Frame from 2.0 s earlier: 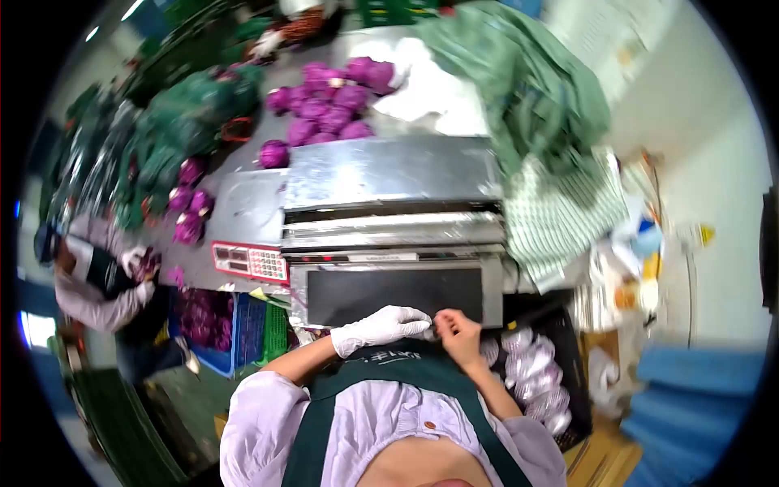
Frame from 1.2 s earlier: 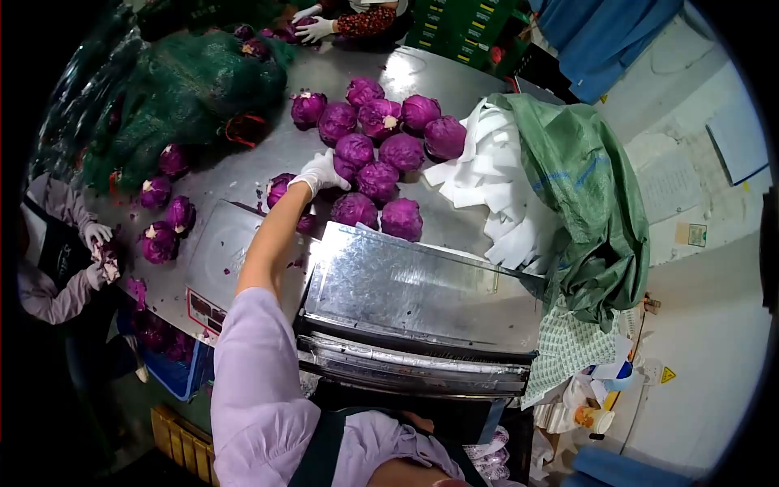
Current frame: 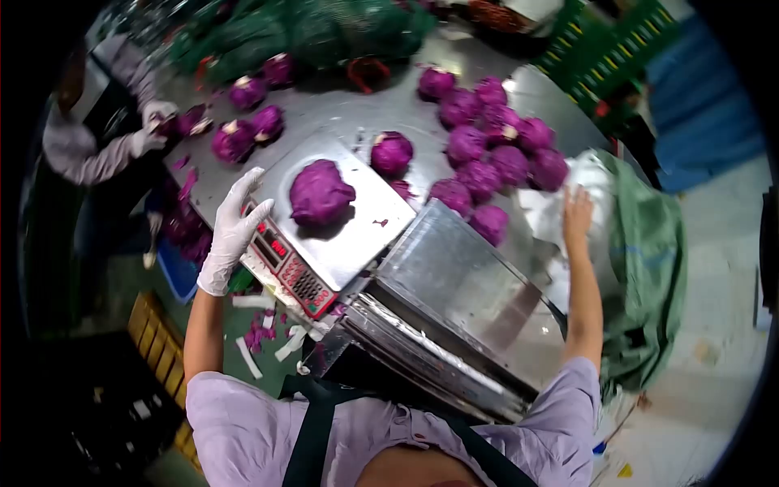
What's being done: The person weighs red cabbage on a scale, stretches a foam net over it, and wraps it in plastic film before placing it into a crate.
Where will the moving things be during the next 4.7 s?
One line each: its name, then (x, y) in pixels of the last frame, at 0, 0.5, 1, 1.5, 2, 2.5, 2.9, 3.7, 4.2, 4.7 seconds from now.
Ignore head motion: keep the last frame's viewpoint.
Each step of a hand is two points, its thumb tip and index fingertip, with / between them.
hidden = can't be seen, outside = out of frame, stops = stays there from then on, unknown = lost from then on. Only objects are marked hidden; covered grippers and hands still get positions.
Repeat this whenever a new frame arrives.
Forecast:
red cabbage: (320, 194) (320, 194) (320, 194) (320, 194) (320, 194) (320, 194) (320, 194) (342, 193) (340, 196) (327, 198)
red cabbage with white stem: (247, 93) (247, 93) (247, 93) (247, 93) (244, 90) (258, 93) (279, 155) (272, 175) stops
white foam net sleeve: hidden (560, 176) (460, 434) (470, 408) (462, 372) (468, 371) (407, 416) outside (383, 482) (453, 428)
left hand: (270, 206)/(259, 175) (231, 247)/(229, 228) (412, 373)/(421, 319) (263, 187)/(267, 171) (263, 85)/(246, 80) (260, 81)/(238, 87) (271, 159)/(271, 125) (323, 223)/(357, 180) (317, 225)/(355, 187) (355, 329)/(384, 277)
right hand: (570, 207)/(569, 187) (613, 183)/(629, 167) (408, 355)/(415, 334) (447, 299)/(449, 276) (476, 315)/(486, 325) (473, 337)/(470, 339) (426, 360)/(430, 361) (409, 443)/(418, 425) (406, 429)/(414, 412) (386, 363)/(385, 355)

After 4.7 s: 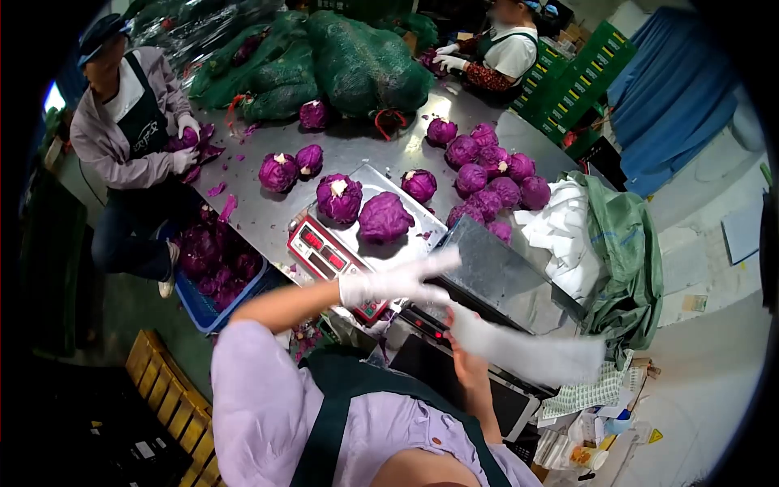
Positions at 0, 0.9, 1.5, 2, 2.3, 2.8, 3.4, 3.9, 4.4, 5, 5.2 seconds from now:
red cabbage: (385, 218) (385, 218) (385, 218) (385, 218) (385, 218) (396, 235) (401, 217) (427, 217) (524, 293) (546, 316) (546, 316)
red cabbage with white stem: (338, 197) (338, 197) (338, 197) (338, 197) (338, 197) (336, 210) (352, 213) (380, 229) (550, 261) (571, 291) (571, 291)
white foam net sleeve: (526, 349) (444, 311) (366, 304) (353, 240) (360, 207) (365, 220) (376, 207) (404, 221) (537, 279) (561, 306) (561, 306)
left hand: (436, 296)/(455, 253) (408, 311)/(408, 305) (330, 274)/(346, 279) (302, 202)/(299, 200) (327, 180)/(333, 175) (329, 189)/(345, 192) (335, 189)/(348, 161) (376, 264)/(371, 199) (527, 319)/(509, 268) (466, 321)/(487, 324) (462, 320)/(482, 318)
right hand: (462, 319)/(458, 315) (466, 303)/(471, 307) (404, 308)/(420, 301) (420, 239)/(412, 244) (419, 202)/(403, 215) (436, 195)/(402, 205) (420, 190)/(415, 169) (438, 216)/(450, 202) (546, 249)/(537, 238) (550, 356)/(550, 341) (534, 365)/(532, 358)

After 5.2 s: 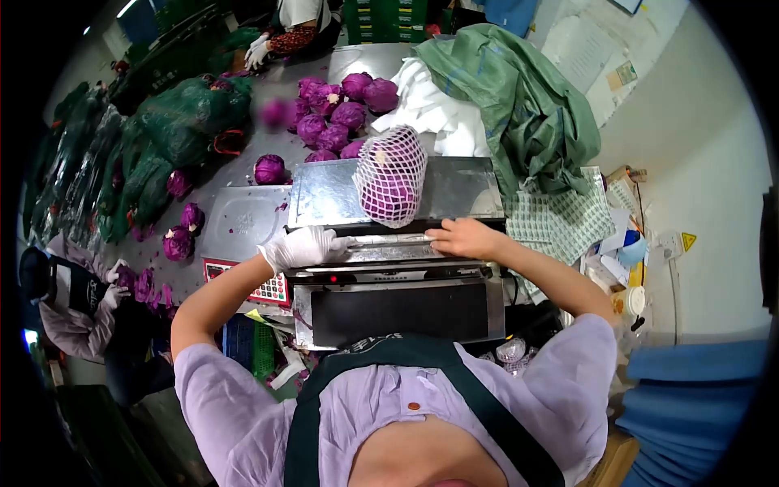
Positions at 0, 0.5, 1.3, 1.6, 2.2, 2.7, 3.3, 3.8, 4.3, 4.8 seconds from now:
red cabbage: (389, 197) (389, 197) (383, 189) (369, 177) (378, 179) (377, 197) (380, 357) (388, 354) (408, 354) (394, 390)
red cabbage with white stem: (391, 156) (391, 156) (385, 144) (384, 141) (381, 135) (374, 145) (380, 314) (390, 309) (418, 303) (370, 346)
white foam net sleeve: (391, 177) (391, 177) (383, 168) (371, 173) (378, 155) (374, 170) (379, 338) (388, 335) (412, 333) (385, 373)
clear plastic film sheet: (387, 241) (390, 241) (385, 183) (373, 177) (371, 165) (377, 178) (382, 335) (387, 334) (412, 332) (403, 375)
left hand: (336, 254)/(350, 240) (239, 248)/(235, 264) (377, 225)/(371, 170) (371, 213)/(362, 179) (366, 120)/(344, 117) (375, 240)/(354, 160) (365, 294)/(384, 312) (328, 314)/(325, 330) (399, 317)/(391, 318) (395, 348)/(404, 330)
right hand: (447, 249)/(439, 244) (573, 265)/(576, 274) (408, 222)/(415, 157) (407, 206)/(416, 152) (406, 136)/(423, 128) (393, 235)/(403, 159) (404, 290)/(387, 323) (442, 315)/(452, 336) (444, 309)/(446, 311) (464, 327)/(476, 339)

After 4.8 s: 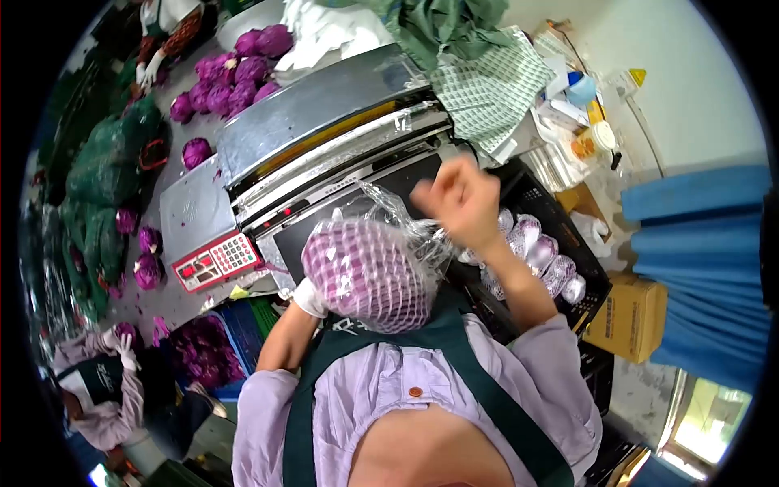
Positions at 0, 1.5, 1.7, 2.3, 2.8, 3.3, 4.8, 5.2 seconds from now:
red cabbage: (385, 290) (535, 289) (544, 303) (524, 297) (524, 296) hidden hidden hidden
red cabbage with white stem: (343, 256) (550, 265) (559, 285) (527, 284) (531, 282) hidden hidden hidden
white foam net sleeve: (366, 274) (546, 276) (554, 293) (529, 289) (527, 290) hidden hidden hidden
clear plastic film sheet: (380, 262) (546, 276) (554, 293) (529, 289) (527, 290) hidden hidden hidden
left hand: (369, 247)/(371, 226) (508, 204)/(499, 212) (483, 215)/(476, 226) (478, 228)/(472, 235) (472, 235)/(470, 236) (309, 217)/(318, 214) (293, 53)/(283, 26) (288, 57)/(287, 33)
right hand: (418, 179)/(437, 189) (555, 277)/(548, 274) (557, 290)/(561, 295) (515, 294)/(540, 294) (541, 289)/(554, 285) (349, 231)/(346, 225) (301, 222)/(298, 218) (303, 227)/(300, 222)

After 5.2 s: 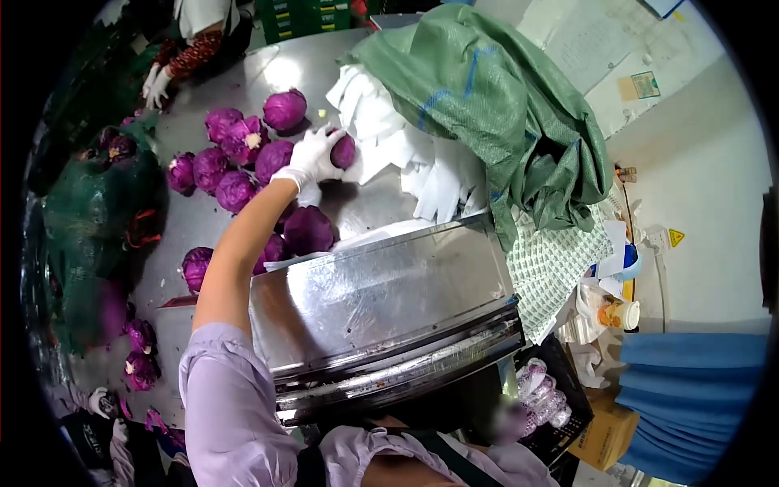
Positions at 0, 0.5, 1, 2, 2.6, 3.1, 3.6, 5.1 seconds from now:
large red cabbage: (336, 150) (178, 300) (174, 380) (172, 368) (172, 368) (172, 368) (179, 431) (360, 295)
white foam net sleeve: hidden hidden (431, 182) outside (262, 429) (178, 381) (201, 459) (362, 295)
left hand: (338, 172)/(342, 131) (197, 313)/(176, 266) (204, 396)/(181, 370) outside/(293, 483) (242, 466)/(252, 456) (162, 414)/(162, 414) (166, 434)/(175, 417) (306, 277)/(316, 274)
right hand: (366, 443)/(362, 439) (367, 442)/(363, 438) (430, 174)/(432, 152) (275, 475)/(251, 456) (255, 428)/(252, 414) (175, 337)/(181, 323) (187, 452)/(168, 419) (403, 273)/(382, 275)

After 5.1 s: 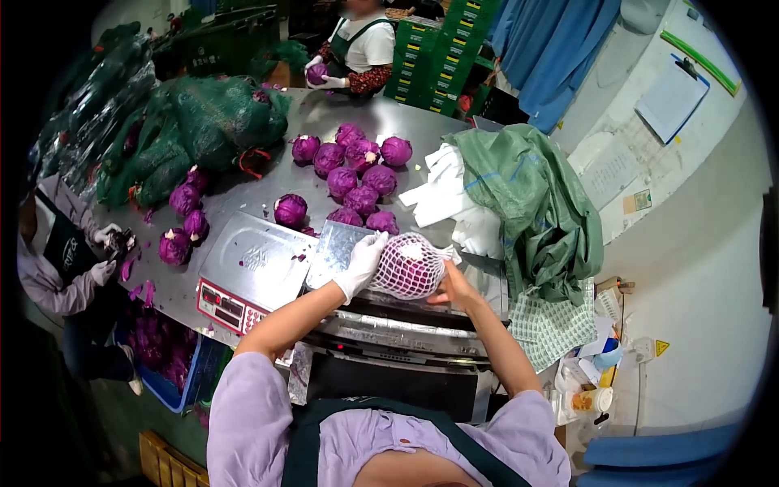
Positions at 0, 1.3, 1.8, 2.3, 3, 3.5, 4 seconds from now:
large red cabbage: (408, 267) (409, 266) (404, 328) (379, 394) (412, 399) (362, 463) (394, 469)
white foam net sleeve: (410, 265) (411, 267) (406, 328) (382, 395) (412, 401) (370, 465) (400, 473)
clear plastic film sheet: hidden (414, 269) (410, 326) (395, 385) (413, 398) (397, 467) (406, 473)
left hand: (384, 235)/(388, 239) (380, 277)/(397, 229) (390, 331)/(389, 315) (335, 391)/(365, 386) (393, 379)/(394, 373) (394, 442)/(399, 443) (400, 414)/(417, 431)
right hand: (444, 257)/(427, 263) (448, 273)/(458, 238) (426, 351)/(427, 337) (406, 418)/(414, 424) (440, 404)/(442, 411) (401, 413)/(426, 410) (416, 416)/(421, 414)

